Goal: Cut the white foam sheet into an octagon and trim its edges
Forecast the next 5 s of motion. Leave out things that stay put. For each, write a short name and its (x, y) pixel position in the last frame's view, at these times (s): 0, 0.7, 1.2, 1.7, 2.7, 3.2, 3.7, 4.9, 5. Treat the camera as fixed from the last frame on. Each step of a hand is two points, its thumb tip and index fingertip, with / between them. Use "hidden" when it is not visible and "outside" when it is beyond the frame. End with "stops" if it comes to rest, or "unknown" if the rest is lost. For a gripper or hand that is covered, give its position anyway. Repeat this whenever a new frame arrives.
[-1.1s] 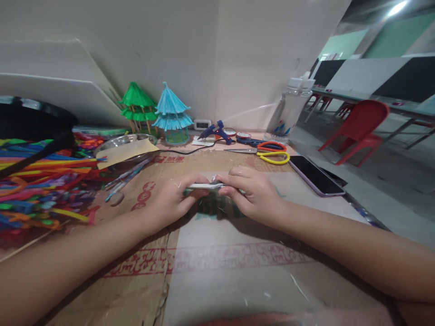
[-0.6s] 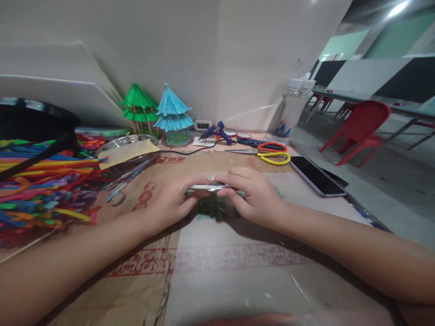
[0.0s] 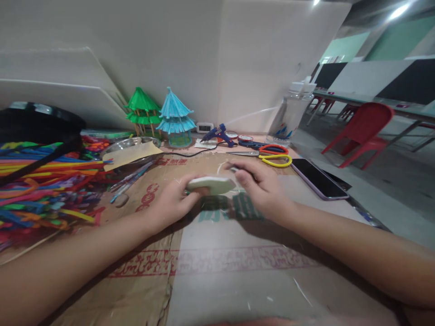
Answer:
small metal craft knife: (234, 169) (237, 178) (235, 166) (234, 176) (230, 180) (231, 175) (239, 179) (230, 186) (229, 187)
left hand: (205, 189)/(209, 182) (205, 178)/(207, 175) (207, 184)/(205, 180) (208, 191)/(209, 187) (207, 194)/(213, 184) (208, 190)/(208, 185) stops
right hand: (234, 174)/(224, 170) (227, 180)/(232, 190) (235, 171)/(227, 169) (234, 179)/(228, 173) (232, 181)/(224, 177) (232, 175)/(225, 178) (229, 182)/(227, 182) (232, 187)/(224, 187) (232, 188)/(224, 187)

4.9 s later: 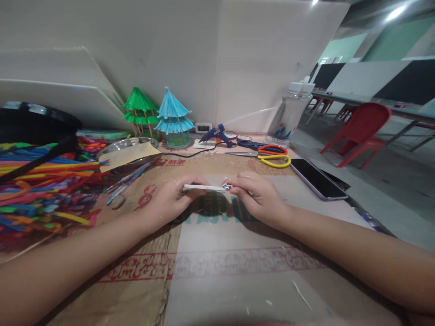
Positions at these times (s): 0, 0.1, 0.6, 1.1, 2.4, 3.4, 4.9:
small metal craft knife: (228, 187) (227, 188) (226, 188) (224, 190) (221, 195) (235, 179) (228, 182)
right hand: (230, 188)/(222, 187) (229, 188)/(222, 188) (228, 191)/(219, 186) (227, 195)/(218, 189) (223, 199)/(213, 191) (226, 184)/(227, 185) (231, 185)/(223, 180)

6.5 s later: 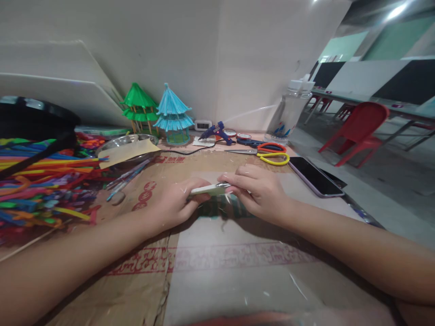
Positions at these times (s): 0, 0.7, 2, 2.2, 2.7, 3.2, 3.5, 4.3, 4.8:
small metal craft knife: (224, 186) (234, 173) (230, 177) (230, 178) (231, 176) (228, 181) (227, 183) (224, 187) (223, 188)
left hand: (202, 196)/(210, 194) (210, 186)/(210, 181) (202, 186)/(210, 180) (203, 186)/(209, 182) (203, 186)/(210, 181) (202, 189)/(210, 184) (202, 188)/(210, 186) (202, 192)/(212, 187) (202, 192)/(212, 189)
right hand: (228, 189)/(219, 181) (225, 178)/(228, 183) (231, 181)/(225, 178) (232, 182)/(224, 179) (233, 179)/(226, 177) (228, 185)/(221, 180) (229, 185)/(221, 182) (224, 191)/(219, 185) (223, 194)/(220, 189)

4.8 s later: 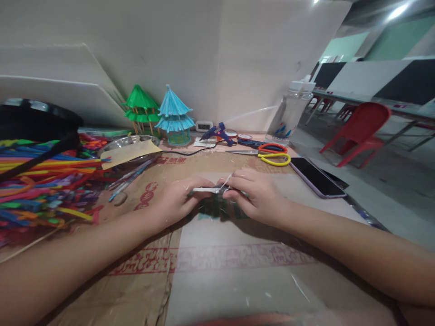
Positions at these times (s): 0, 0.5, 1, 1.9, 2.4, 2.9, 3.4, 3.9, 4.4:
green and white foam octagon: (209, 190) (211, 185) (210, 189) (209, 181) (209, 182) (208, 180) (210, 183) stops
small metal craft knife: (224, 188) (229, 179) (222, 188) (234, 169) (232, 179) (234, 170) (232, 175) stops
left hand: (203, 193)/(214, 189) (205, 189)/(214, 188) (203, 193)/(213, 189) (202, 185)/(207, 182) (200, 187)/(208, 182) (204, 183)/(204, 179) (205, 188)/(209, 182) stops
right hand: (224, 194)/(222, 189) (229, 184)/(221, 178) (225, 192)/(218, 185) (235, 175)/(228, 171) (231, 183)/(225, 180) (235, 175)/(228, 171) (232, 180)/(229, 175) stops

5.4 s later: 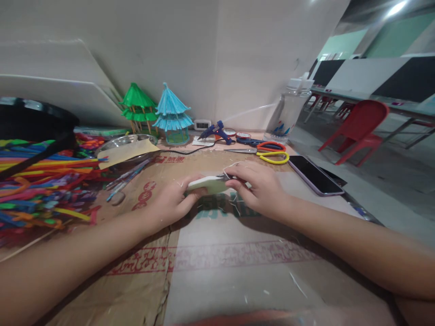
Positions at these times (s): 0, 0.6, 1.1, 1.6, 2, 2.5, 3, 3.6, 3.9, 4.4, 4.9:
small metal craft knife: (224, 177) (222, 179) (220, 181) (221, 180) (233, 162) (229, 170) (229, 173) (229, 174) (229, 173) (227, 179) (226, 178)
left hand: (202, 190)/(211, 184) (202, 191)/(211, 186) (201, 192)/(210, 189) (202, 192)/(210, 188) (201, 180)/(202, 172) (195, 182)/(200, 175) (196, 183)/(202, 179) (199, 184)/(203, 181) (197, 184)/(202, 179) (200, 186)/(206, 183) (200, 185)/(205, 182)
right hand: (226, 183)/(223, 178) (224, 185)/(220, 179) (222, 188)/(219, 180) (224, 183)/(220, 178) (233, 166)/(228, 168) (231, 175)/(226, 171) (229, 179)/(223, 176) (230, 177)/(225, 176) (230, 178)/(227, 172) (227, 183)/(223, 178) (227, 181)/(224, 181)

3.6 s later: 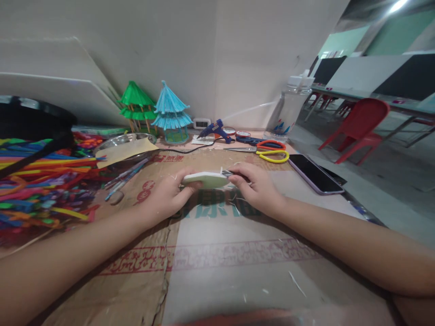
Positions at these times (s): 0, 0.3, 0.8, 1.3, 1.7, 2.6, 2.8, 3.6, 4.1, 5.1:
small metal craft knife: (228, 173) (228, 172) (226, 178) (225, 177) (226, 176) (222, 182) (222, 183) (231, 170) (233, 175) (225, 177)
left hand: (198, 183)/(202, 180) (196, 183)/(201, 178) (199, 185)/(205, 182) (199, 184)/(204, 181) (199, 184)/(204, 183) (199, 189)/(208, 186) (199, 189)/(208, 185) (201, 178)/(200, 167) (204, 180)/(200, 173) (198, 181)/(202, 179)
right hand: (229, 176)/(224, 175) (229, 177)/(226, 171) (226, 182)/(222, 177) (226, 180)/(223, 180) (227, 179)/(224, 178) (222, 186)/(219, 182) (221, 187)/(220, 183) (224, 174)/(225, 177) (224, 179)/(224, 180) (226, 183)/(218, 175)

